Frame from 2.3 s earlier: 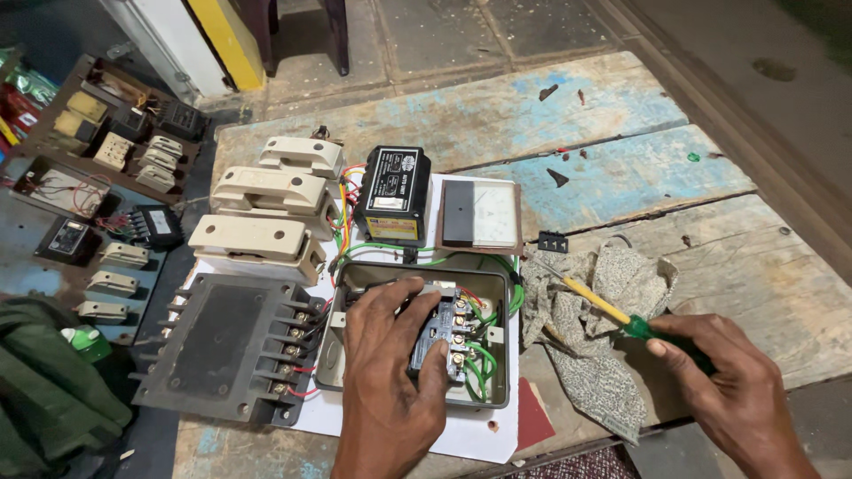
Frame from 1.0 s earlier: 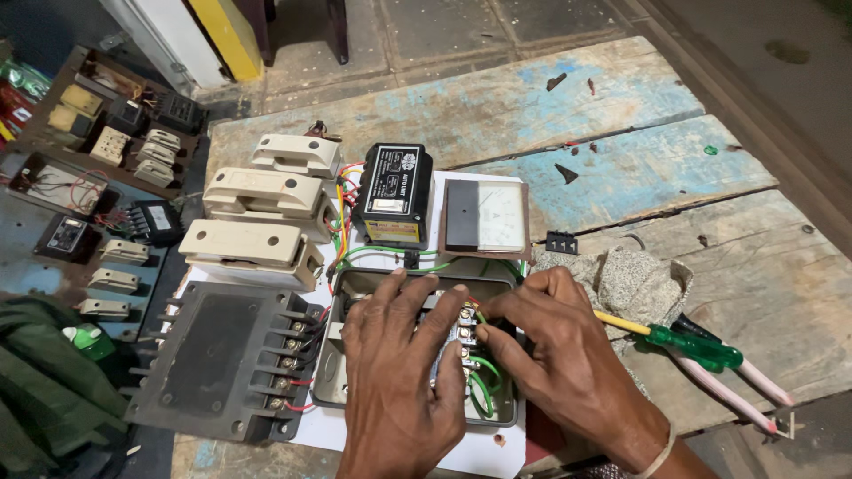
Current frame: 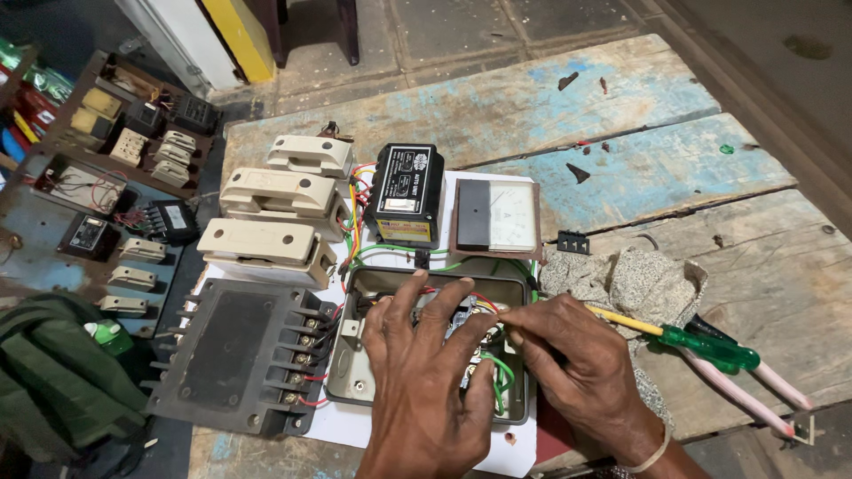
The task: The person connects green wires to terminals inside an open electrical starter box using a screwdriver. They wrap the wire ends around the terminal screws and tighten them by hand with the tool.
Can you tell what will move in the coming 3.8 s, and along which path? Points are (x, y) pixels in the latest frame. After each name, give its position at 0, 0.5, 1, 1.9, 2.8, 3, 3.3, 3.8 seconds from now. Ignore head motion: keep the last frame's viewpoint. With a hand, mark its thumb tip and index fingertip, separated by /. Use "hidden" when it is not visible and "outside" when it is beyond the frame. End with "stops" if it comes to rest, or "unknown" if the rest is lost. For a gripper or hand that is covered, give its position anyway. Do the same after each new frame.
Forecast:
left hand: (484, 374)/(489, 315) (481, 374)/(476, 297) (474, 372)/(465, 294) stops
right hand: (519, 337)/(509, 310) (528, 343)/(516, 318) (511, 354)/(517, 337) (513, 350)/(513, 331) (513, 350)/(509, 328) (512, 349)/(506, 328) (513, 349)/(503, 326) (516, 349)/(509, 332)

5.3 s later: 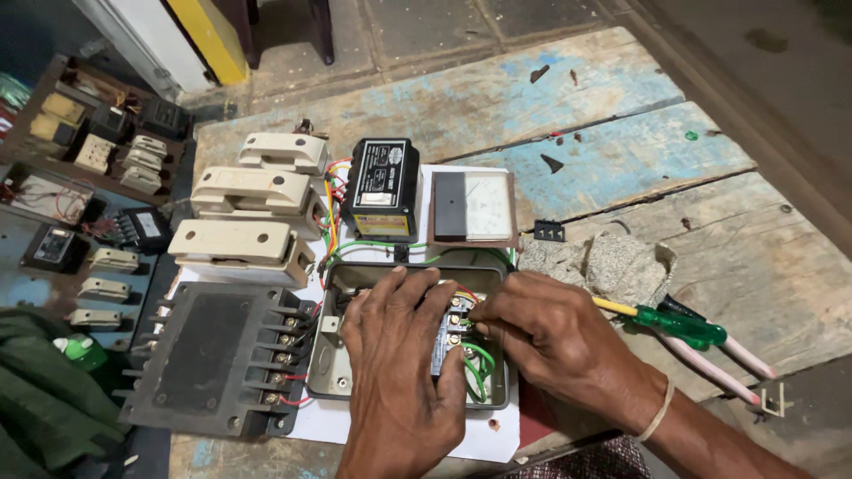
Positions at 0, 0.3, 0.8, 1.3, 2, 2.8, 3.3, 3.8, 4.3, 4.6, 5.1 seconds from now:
screwdriver with green handle and yellow shaft: (634, 311) (634, 314) (646, 302) (666, 252) (595, 271) (538, 268) (487, 274) (475, 262) (456, 274) (469, 262) (476, 275)
left hand: (454, 357)/(446, 284) (455, 358)/(442, 286) (452, 360)/(438, 283) (457, 363)/(437, 286) (459, 360)/(434, 283) (460, 360)/(433, 286) (458, 362)/(433, 286) (448, 366)/(450, 295) (444, 363)/(447, 301) (445, 360)/(445, 303) (445, 362)/(447, 310)
right hand: (491, 329)/(482, 313) (590, 300)/(574, 283) (675, 329)/(678, 305) (778, 226)/(793, 190) (671, 240)/(708, 204) (600, 248)/(600, 155) (492, 244)/(484, 148) (462, 239)/(463, 150) (453, 266)/(425, 145) (446, 257)/(431, 152) (445, 266)/(424, 196)

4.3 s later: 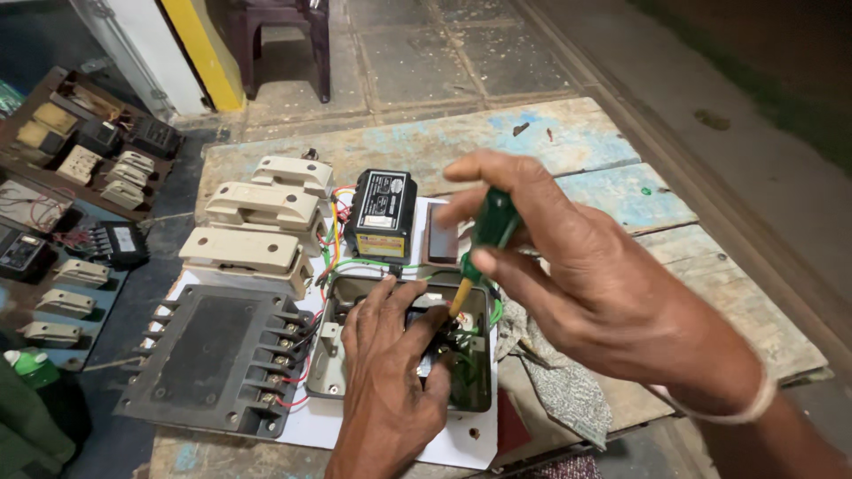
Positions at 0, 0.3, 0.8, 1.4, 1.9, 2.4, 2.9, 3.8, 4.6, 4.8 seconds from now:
screwdriver with green handle and yellow shaft: (474, 266) (478, 262) (485, 267) (481, 276) (480, 270) (453, 282) (466, 265) (456, 271) (456, 278) (467, 277)
right hand: (470, 262)/(456, 170) (459, 259)/(455, 177) (464, 262)/(452, 207) (477, 253)/(461, 191) (485, 199)/(482, 240) (484, 138)/(472, 209) (499, 131)/(499, 207) (456, 156)/(478, 216) (480, 167)/(515, 221) (501, 151)/(510, 225)

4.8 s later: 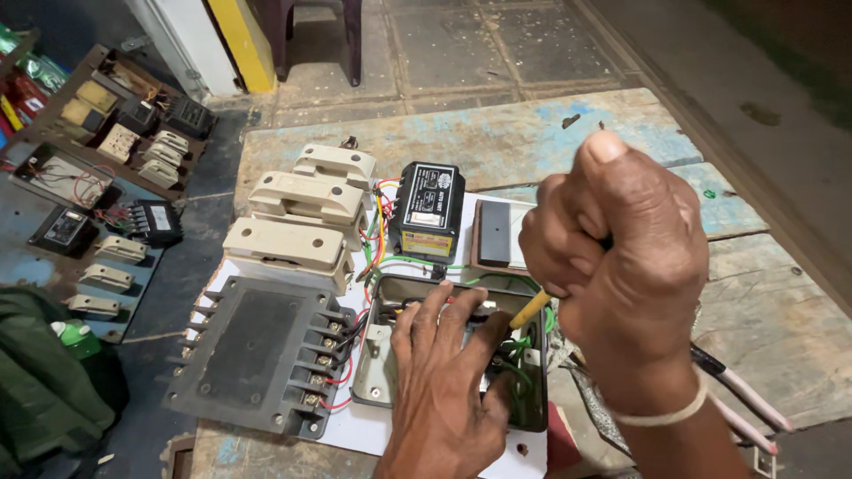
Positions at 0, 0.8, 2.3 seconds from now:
screwdriver with green handle and yellow shaft: (547, 291) (543, 286) (606, 292)
left hand: (497, 389)/(503, 316) (502, 381)/(494, 305) (524, 349)/(485, 290)
right hand: (613, 157)/(611, 240) (603, 147)/(606, 229) (591, 359)/(575, 323)

